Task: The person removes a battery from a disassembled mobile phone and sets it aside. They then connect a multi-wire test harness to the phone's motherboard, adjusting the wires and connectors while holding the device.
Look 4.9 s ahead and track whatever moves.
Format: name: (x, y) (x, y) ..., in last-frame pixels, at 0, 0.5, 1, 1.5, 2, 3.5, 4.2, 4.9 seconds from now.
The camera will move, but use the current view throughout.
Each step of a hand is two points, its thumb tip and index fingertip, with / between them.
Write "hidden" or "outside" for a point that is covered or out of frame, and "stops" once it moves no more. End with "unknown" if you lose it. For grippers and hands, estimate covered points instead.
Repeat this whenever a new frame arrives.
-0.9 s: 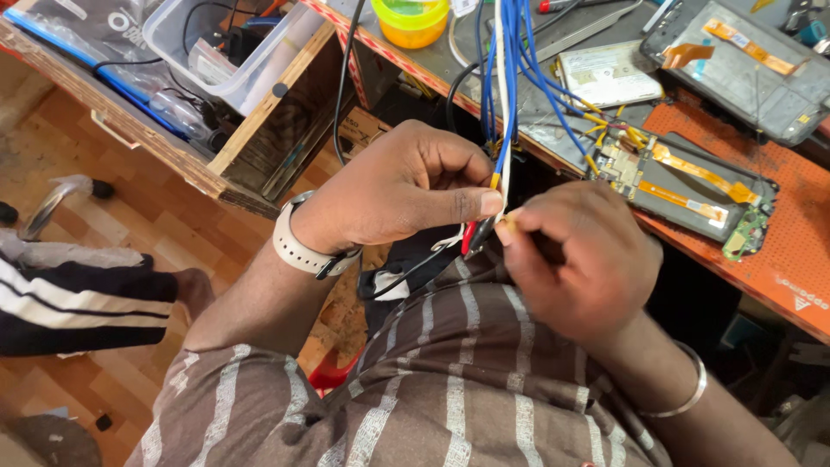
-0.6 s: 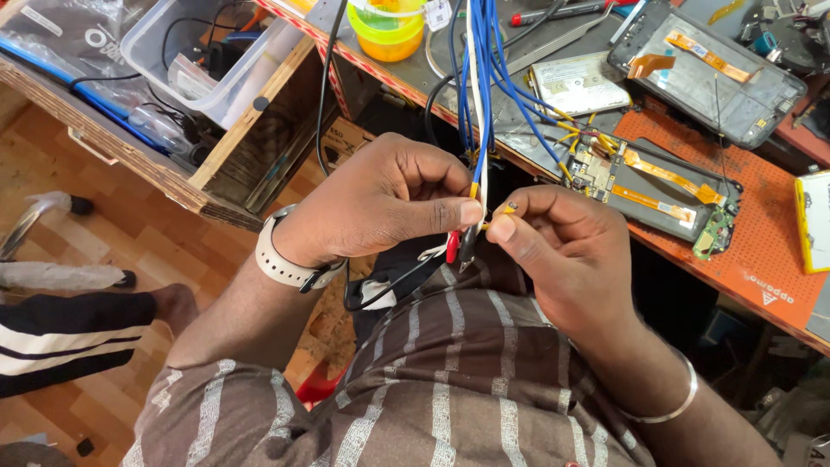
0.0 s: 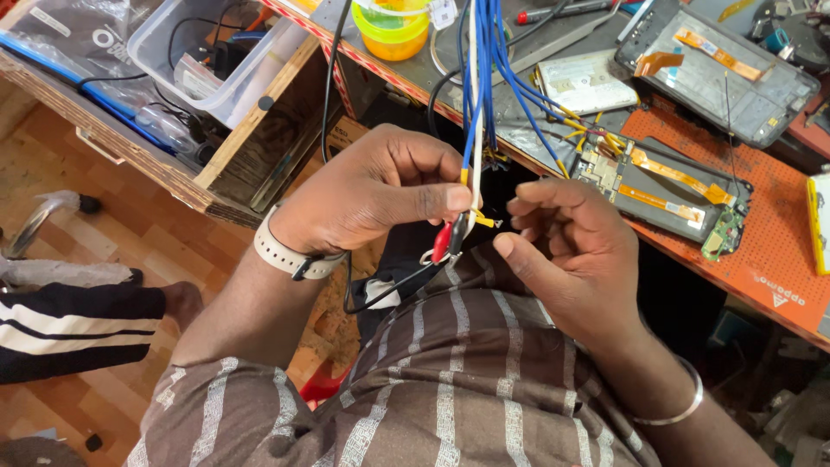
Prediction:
white and blue test leads with red and black clips: (468, 192) (474, 194) (476, 199) (472, 195) (472, 193) (405, 98) (417, 128) (417, 128)
blue multi-wire harness with yellow connectors: (490, 104) (490, 104) (490, 104) (490, 104) (490, 104) (490, 104) (499, 196) (503, 201)
left hand: (468, 200)/(472, 208) (469, 202)/(477, 205) (480, 240)/(480, 213) (480, 233)/(482, 209) (484, 223)/(492, 210) (438, 129)/(408, 132) (493, 216)/(520, 224) (503, 221)/(533, 223)
right hand: (505, 249)/(521, 200) (502, 246)/(512, 233) (513, 245)/(533, 244) (518, 251)/(562, 214) (516, 244)/(539, 217) (498, 249)/(507, 237) (523, 283)/(587, 214) (553, 267)/(620, 217)

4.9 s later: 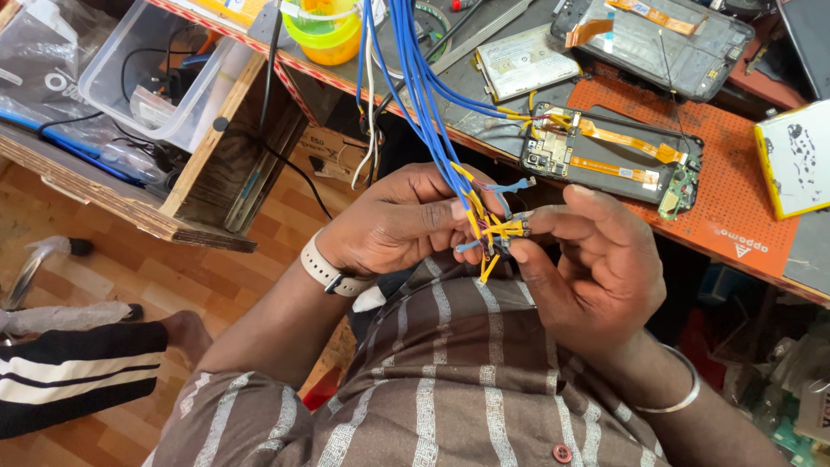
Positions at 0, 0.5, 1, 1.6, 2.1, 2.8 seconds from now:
blue multi-wire harness with yellow connectors: (459, 188) (459, 184) (460, 185) (480, 190) (444, 138) (401, 122)
left hand: (466, 208)/(496, 206) (459, 200)/(494, 199) (463, 201)/(496, 202) (487, 207)/(516, 204) (508, 209)/(446, 201) (536, 191)/(559, 124)
right hand: (523, 247)/(576, 189) (523, 246)/(567, 192) (520, 243)/(542, 214) (544, 234)/(556, 221) outside (677, 70)/(671, 64)

